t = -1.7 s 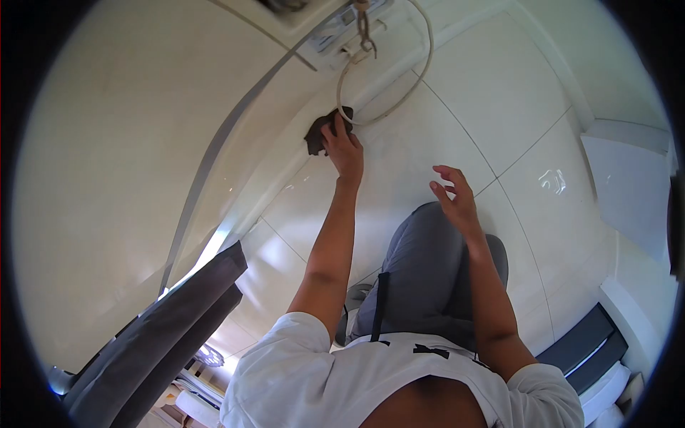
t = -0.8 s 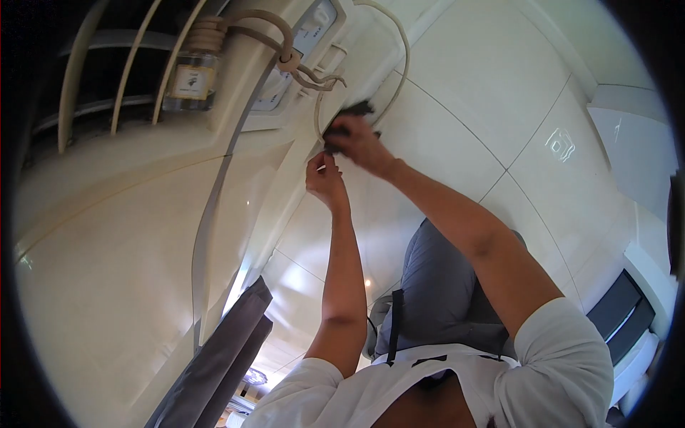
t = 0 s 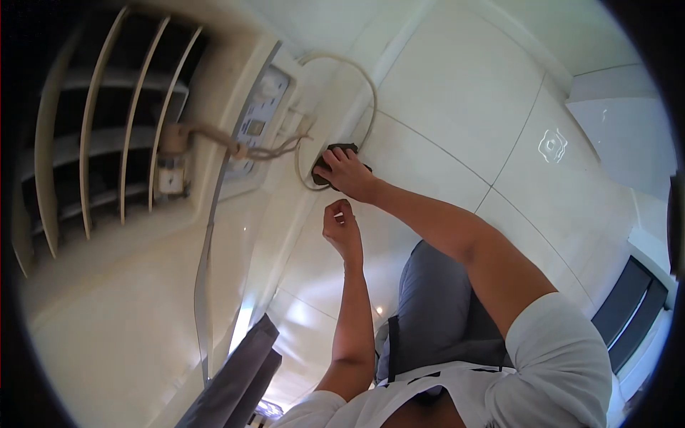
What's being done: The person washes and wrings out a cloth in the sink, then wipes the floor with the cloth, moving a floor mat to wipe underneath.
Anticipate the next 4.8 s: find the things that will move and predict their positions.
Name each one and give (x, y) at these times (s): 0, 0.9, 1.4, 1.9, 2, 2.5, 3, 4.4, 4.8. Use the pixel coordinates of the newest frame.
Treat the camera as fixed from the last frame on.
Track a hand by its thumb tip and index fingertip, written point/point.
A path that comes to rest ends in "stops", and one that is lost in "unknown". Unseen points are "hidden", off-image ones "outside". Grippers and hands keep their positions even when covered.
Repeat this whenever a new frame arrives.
dark cleaning cloth: (336, 164) (349, 180) (422, 67) (392, 56) (409, 30) (412, 96) (547, 87) (597, 165) (559, 249)
left hand: (344, 202)/(344, 204) (391, 206)/(388, 207) (433, 137)/(431, 129) (448, 130)/(441, 120) (447, 130)/(441, 120) (447, 133)/(444, 132) (448, 131)/(445, 133) (505, 170)/(501, 168) (507, 170)/(501, 167)
right hand: (333, 173)/(321, 166) (354, 170)/(342, 155) (432, 73)/(425, 61) (398, 64)/(386, 60) (419, 38)/(409, 32) (422, 99)/(418, 95) (537, 93)/(548, 84) (594, 163)/(597, 162) (557, 260)/(558, 257)

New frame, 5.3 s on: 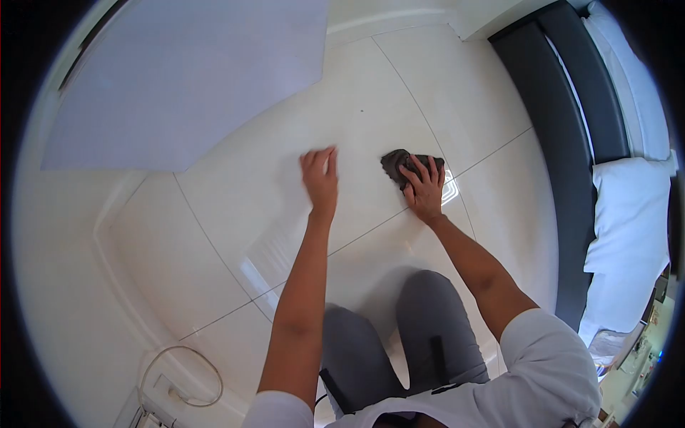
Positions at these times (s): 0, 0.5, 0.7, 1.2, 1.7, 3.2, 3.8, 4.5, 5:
dark cleaning cloth: (411, 169) (419, 151) (421, 164) (313, 66) (446, 30) (515, 195) (491, 197) (532, 168) (531, 283)
left hand: (331, 154)/(330, 149) (364, 109)/(365, 106) (366, 110)/(365, 108) (379, 113)/(375, 105) (390, 111)/(393, 106) (387, 114)/(392, 107) (381, 110)/(377, 105) (483, 246)/(491, 243) (484, 246)/(487, 242)
right hand: (408, 182)/(402, 164) (422, 166)/(413, 155) (420, 174)/(412, 164) (309, 87)/(302, 80) (432, 26)/(440, 21) (509, 189)/(516, 189) (480, 206)/(489, 193) (527, 173)/(531, 166) (529, 277)/(535, 276)

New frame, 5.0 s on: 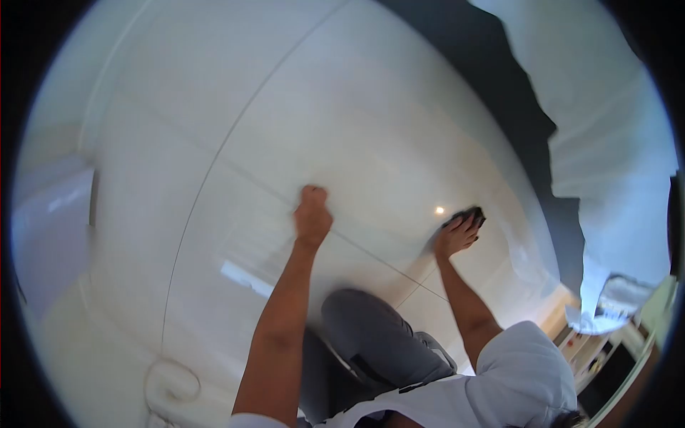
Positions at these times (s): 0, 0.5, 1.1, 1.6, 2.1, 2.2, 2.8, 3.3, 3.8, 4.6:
dark cleaning cloth: (463, 221) (183, 146) (148, 200) (255, 351) (170, 341) (191, 362) (235, 382) (286, 373) (217, 318) (346, 258)
left hand: (320, 200)/(323, 193) (250, 303)/(245, 301) (256, 366)/(254, 366) (268, 376)/(265, 376) (275, 375)/(271, 375) (274, 374)/(270, 375) (277, 372)/(271, 374) (278, 374)/(271, 375) (277, 376)/(271, 377) (272, 376)/(270, 377)
right hand: (456, 214)/(471, 208) (182, 174)/(171, 162) (152, 215)/(139, 207) (264, 352)/(254, 354) (178, 347)/(168, 345) (200, 368)/(190, 366) (243, 381)/(239, 385) (291, 372)/(284, 376) (232, 325)/(221, 324) (344, 268)/(337, 254)

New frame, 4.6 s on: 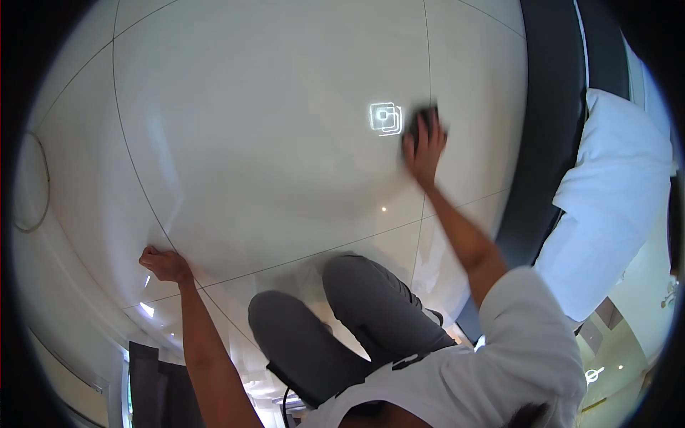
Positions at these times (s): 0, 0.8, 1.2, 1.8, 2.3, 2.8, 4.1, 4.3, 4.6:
dark cleaning cloth: (423, 128) (178, 169) (196, 239) (206, 355) (197, 348) (188, 341) (209, 277) (216, 261) (218, 263)
left hand: (154, 251)/(151, 249) (154, 254)/(150, 249) (203, 328)/(201, 329) (252, 344)/(249, 345) stops
right hand: (405, 138)/(419, 118) (185, 200)/(169, 185) (208, 249)/(191, 244) (215, 354)/(208, 359) (198, 358)/(190, 357) (201, 342)/(194, 342) unknown

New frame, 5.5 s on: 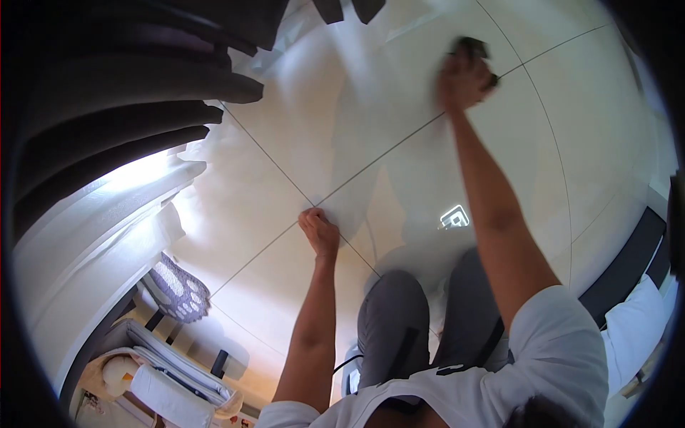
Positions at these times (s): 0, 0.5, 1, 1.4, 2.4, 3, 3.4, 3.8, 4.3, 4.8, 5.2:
dark cleaning cloth: (469, 62) (315, 131) (251, 162) (464, 24) (520, 176) (555, 216) (456, 293) (516, 218) (557, 281) (560, 279) (548, 319)
left hand: (318, 214)/(318, 211) (321, 215)/(318, 210) (322, 218)/(319, 209) (320, 216)/(320, 211) (318, 216)/(318, 212) (318, 212)/(319, 212) (312, 208)/(311, 206) (389, 215)/(398, 212) (517, 278)/(522, 281) (522, 289)/(526, 291) (518, 289)/(524, 292)
right hand: (447, 57)/(459, 45) (325, 123)/(319, 116) (259, 189)/(241, 172) (438, 21)/(458, 10) (493, 190)/(507, 176) (530, 216)/(542, 208) (454, 315)/(452, 304) (499, 240)/(509, 226) (547, 269)/(557, 274) (547, 281)/(557, 274) (543, 311)/(549, 315)

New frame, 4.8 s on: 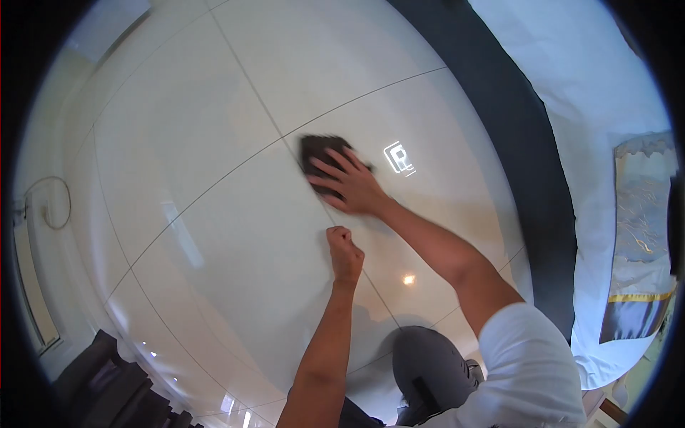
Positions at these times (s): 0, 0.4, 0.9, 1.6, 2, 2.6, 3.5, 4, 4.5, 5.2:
dark cleaning cloth: (329, 160) (446, 130) (287, 112) (515, 256) (430, 174) (509, 273) (378, 327) (378, 325) (358, 427) outside
left hand: (346, 239)/(347, 234) (350, 241)/(354, 231) (350, 241)/(353, 230) (349, 241)/(355, 231) (349, 239)/(352, 230) (330, 401)/(333, 397) outside outside outside outside
right hand: (328, 196)/(315, 176) (425, 147)/(436, 130) (287, 139)/(280, 123) (506, 240)/(516, 240) (408, 198)/(420, 175) (488, 278)/(501, 263) (382, 340)/(368, 337) (375, 337)/(362, 333) (375, 421)/(366, 427) outside

